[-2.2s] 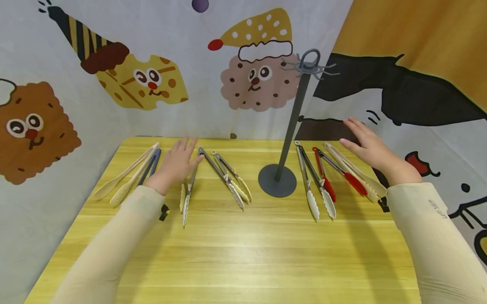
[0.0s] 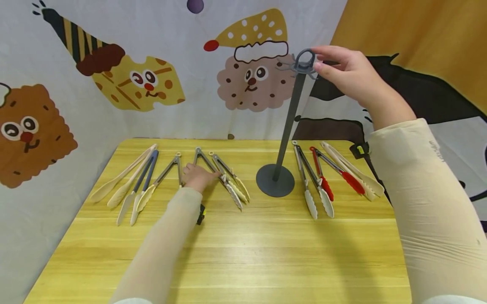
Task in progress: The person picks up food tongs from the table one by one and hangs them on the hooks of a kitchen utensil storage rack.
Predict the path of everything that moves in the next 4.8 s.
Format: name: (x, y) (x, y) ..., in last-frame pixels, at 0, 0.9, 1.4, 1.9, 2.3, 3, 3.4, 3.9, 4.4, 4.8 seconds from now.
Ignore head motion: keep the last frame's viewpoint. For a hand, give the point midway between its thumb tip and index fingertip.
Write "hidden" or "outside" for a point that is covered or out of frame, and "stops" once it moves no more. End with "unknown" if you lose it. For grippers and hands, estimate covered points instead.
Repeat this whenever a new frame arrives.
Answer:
steel tongs with white tips: (213, 171) (214, 173) (213, 173) (212, 174) (210, 175) (195, 174) (193, 172) (191, 165) (196, 148) (206, 138)
left hand: (207, 171) (207, 171) (209, 172) (211, 172) (210, 171) (199, 167) (195, 162) (192, 152) (197, 136) (208, 130)
right hand: (315, 57) (311, 65) stops

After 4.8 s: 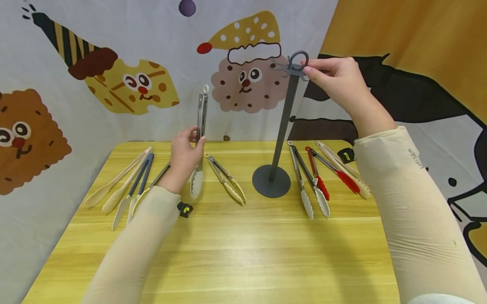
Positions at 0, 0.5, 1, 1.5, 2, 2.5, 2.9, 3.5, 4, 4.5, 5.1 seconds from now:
steel tongs with white tips: (200, 140) (216, 127) (228, 124) (242, 123) (247, 123) (251, 122) (251, 123) (255, 126) (257, 130) (261, 133) (266, 136)
left hand: (202, 132) (219, 123) (232, 122) (247, 123) (252, 122) (256, 122) (257, 122) (261, 125) (264, 126) (268, 128) (273, 129)

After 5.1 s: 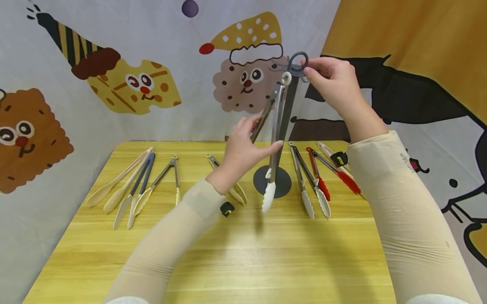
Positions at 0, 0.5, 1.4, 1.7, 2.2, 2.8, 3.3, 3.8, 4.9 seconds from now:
steel tongs with white tips: (269, 135) (272, 135) (275, 136) (277, 133) (279, 124) (275, 128) (280, 125) stops
left hand: (275, 129) (276, 129) (279, 129) (275, 128) (271, 130) (258, 131) (227, 136) (197, 148) (174, 167)

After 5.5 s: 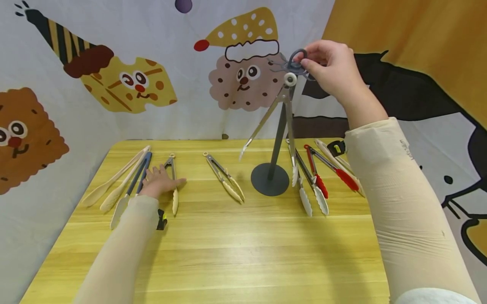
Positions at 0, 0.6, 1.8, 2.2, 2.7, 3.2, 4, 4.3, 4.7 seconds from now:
steel tongs with cream tips: (166, 182) (167, 181) (168, 174) (166, 167) (171, 156) (180, 147) (198, 140) (208, 136) (220, 132)
left hand: (173, 172) (169, 176) (169, 166) (167, 159) (171, 150) (182, 142) (202, 134) (213, 131) (226, 127)

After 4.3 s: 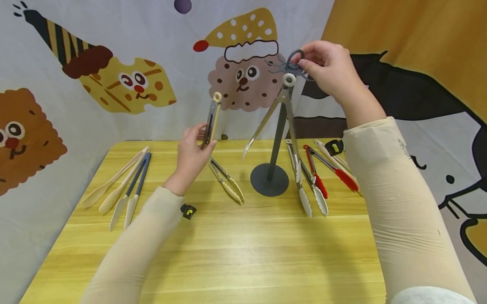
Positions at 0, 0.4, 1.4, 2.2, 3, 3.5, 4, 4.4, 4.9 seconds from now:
steel tongs with cream tips: (207, 138) (220, 133) (238, 126) (248, 122) (256, 120) (263, 122) (265, 125) stops
left hand: (212, 132) (226, 128) (244, 122) (255, 116) (264, 115) (268, 118) (270, 120) stops

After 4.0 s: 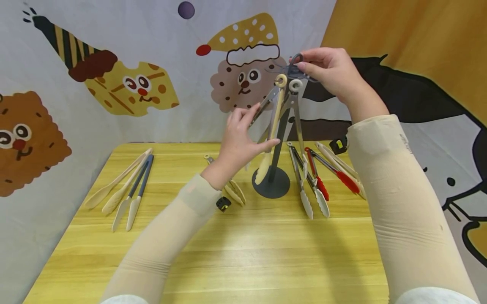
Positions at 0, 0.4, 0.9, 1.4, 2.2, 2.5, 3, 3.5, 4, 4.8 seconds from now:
left hand: (271, 122) (272, 122) (273, 122) (273, 121) (274, 124) (263, 120) (235, 125) (213, 139) (185, 153) (164, 165)

